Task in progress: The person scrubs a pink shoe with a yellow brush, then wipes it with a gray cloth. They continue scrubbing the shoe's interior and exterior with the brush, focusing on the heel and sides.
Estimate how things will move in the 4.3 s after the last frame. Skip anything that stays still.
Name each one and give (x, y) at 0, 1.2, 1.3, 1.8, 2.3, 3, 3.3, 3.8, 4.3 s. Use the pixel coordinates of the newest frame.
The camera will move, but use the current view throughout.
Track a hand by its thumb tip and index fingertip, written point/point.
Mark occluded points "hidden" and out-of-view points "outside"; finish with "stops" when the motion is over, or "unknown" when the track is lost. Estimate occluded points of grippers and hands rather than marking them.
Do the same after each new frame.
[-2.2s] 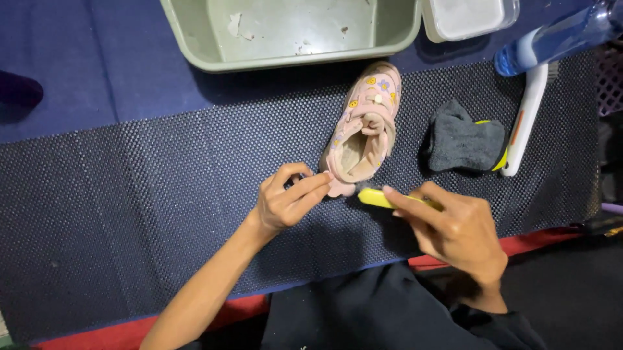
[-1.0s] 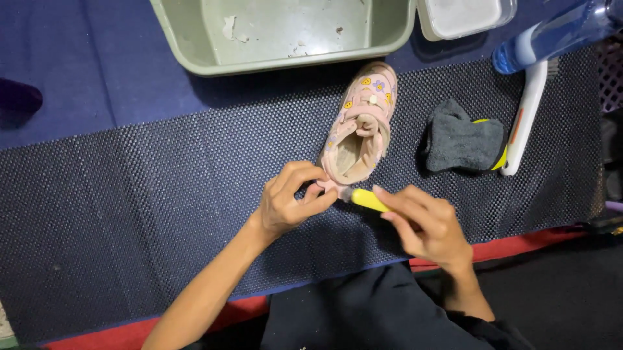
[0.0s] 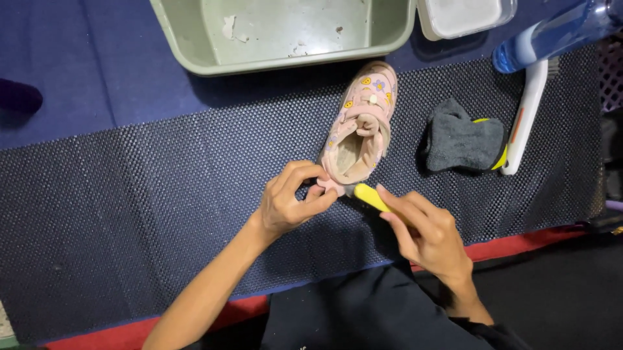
yellow brush: (378, 202) (383, 203) (377, 204) (382, 211) (355, 216) (355, 216) (348, 213) (367, 220) (501, 132)
left hand: (322, 186)/(333, 194) (319, 187)/(334, 191) (320, 187)/(335, 191) (317, 184)/(332, 191) (319, 179)/(321, 189) (321, 180)/(324, 181) stops
right hand: (384, 213)/(377, 197) (386, 211)/(378, 191) (380, 211)/(372, 190) (386, 219)/(377, 201) (363, 220)/(351, 211) (361, 220)/(348, 210) (353, 219)/(337, 205) (372, 226)/(361, 210) (488, 148)/(510, 116)

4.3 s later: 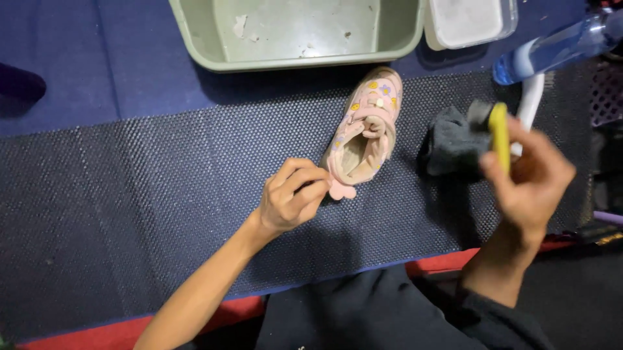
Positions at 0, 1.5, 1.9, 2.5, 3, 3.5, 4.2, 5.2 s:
yellow brush: (499, 139) (500, 71) (505, 77) (499, 81) (500, 96) (364, 213) (375, 205) (370, 209)
right hand: (487, 154)/(508, 124) (489, 80)/(502, 66) (494, 85)/(509, 68) (490, 88)/(505, 65) (496, 103)/(506, 81) (376, 216)/(360, 213) (390, 212)/(371, 203) (384, 216)/(363, 208)

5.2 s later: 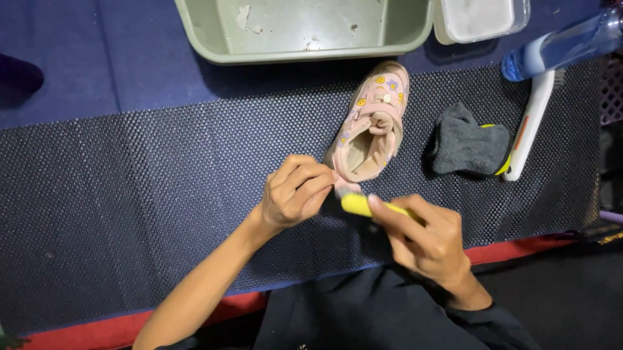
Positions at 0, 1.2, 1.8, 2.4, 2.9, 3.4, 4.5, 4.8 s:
yellow brush: (374, 207) (388, 204) (376, 208) (360, 222) (345, 196) (342, 199) (377, 212) (385, 203)
left hand: (331, 176)/(335, 181) (331, 182)/(344, 191) (329, 183)/(335, 186) (326, 175)/(321, 176) (322, 169)/(314, 167) (324, 172)/(314, 170) (331, 187)/(336, 188) (326, 185)/(334, 189)
right hand: (389, 215)/(367, 206) (398, 207)/(383, 203) (387, 211)/(370, 209) (376, 230)/(352, 212) (356, 219)/(345, 184) (354, 223)/(339, 187) (388, 217)/(370, 211) (398, 205)/(381, 201)

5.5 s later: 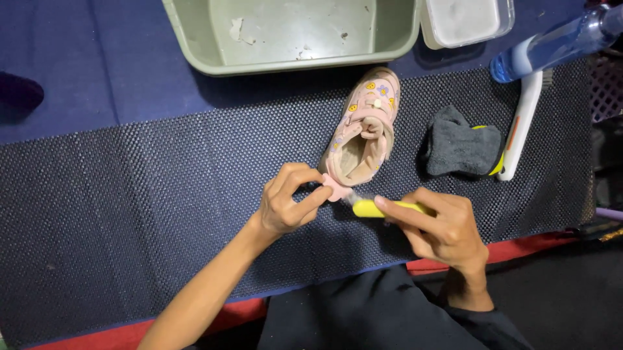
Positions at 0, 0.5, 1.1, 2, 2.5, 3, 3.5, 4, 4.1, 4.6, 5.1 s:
pink patterned child's shoe: (364, 129) (363, 129) (367, 128) (352, 157) (361, 162) stops
yellow brush: (385, 209) (405, 193) (434, 187) (453, 201) (390, 225) (356, 236) (346, 235) (351, 230) (343, 234) (344, 229) (351, 223)
left hand: (317, 189)/(328, 191) (324, 191)/(330, 191) (343, 180)/(346, 190) (327, 203)/(342, 195) (346, 223)/(332, 208) (316, 215)/(318, 211) (316, 215)/(321, 209) (310, 220)/(323, 215) (310, 217)/(321, 214) (315, 209)/(320, 214) (314, 211)/(322, 215)
right hand: (393, 213)/(378, 207) (424, 193)/(400, 193) (431, 187)/(432, 177) (448, 214)/(455, 184) (397, 241)/(385, 214) (367, 256)/(351, 228) (353, 248)/(342, 244) (360, 240)/(351, 239) (349, 242)/(341, 237) (357, 246)/(341, 224) (365, 243)/(347, 213)

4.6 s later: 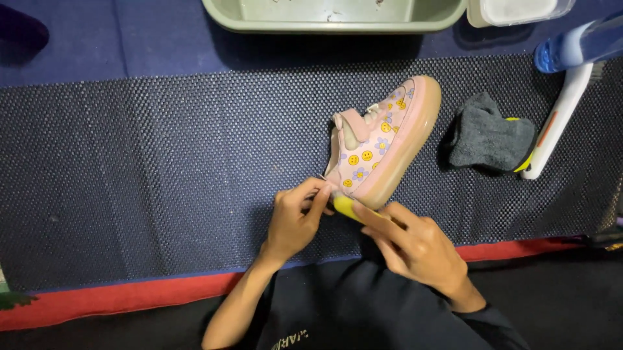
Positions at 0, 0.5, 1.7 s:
right hand: (368, 231)/(356, 207) (377, 229)/(363, 197) (378, 244)/(354, 204)

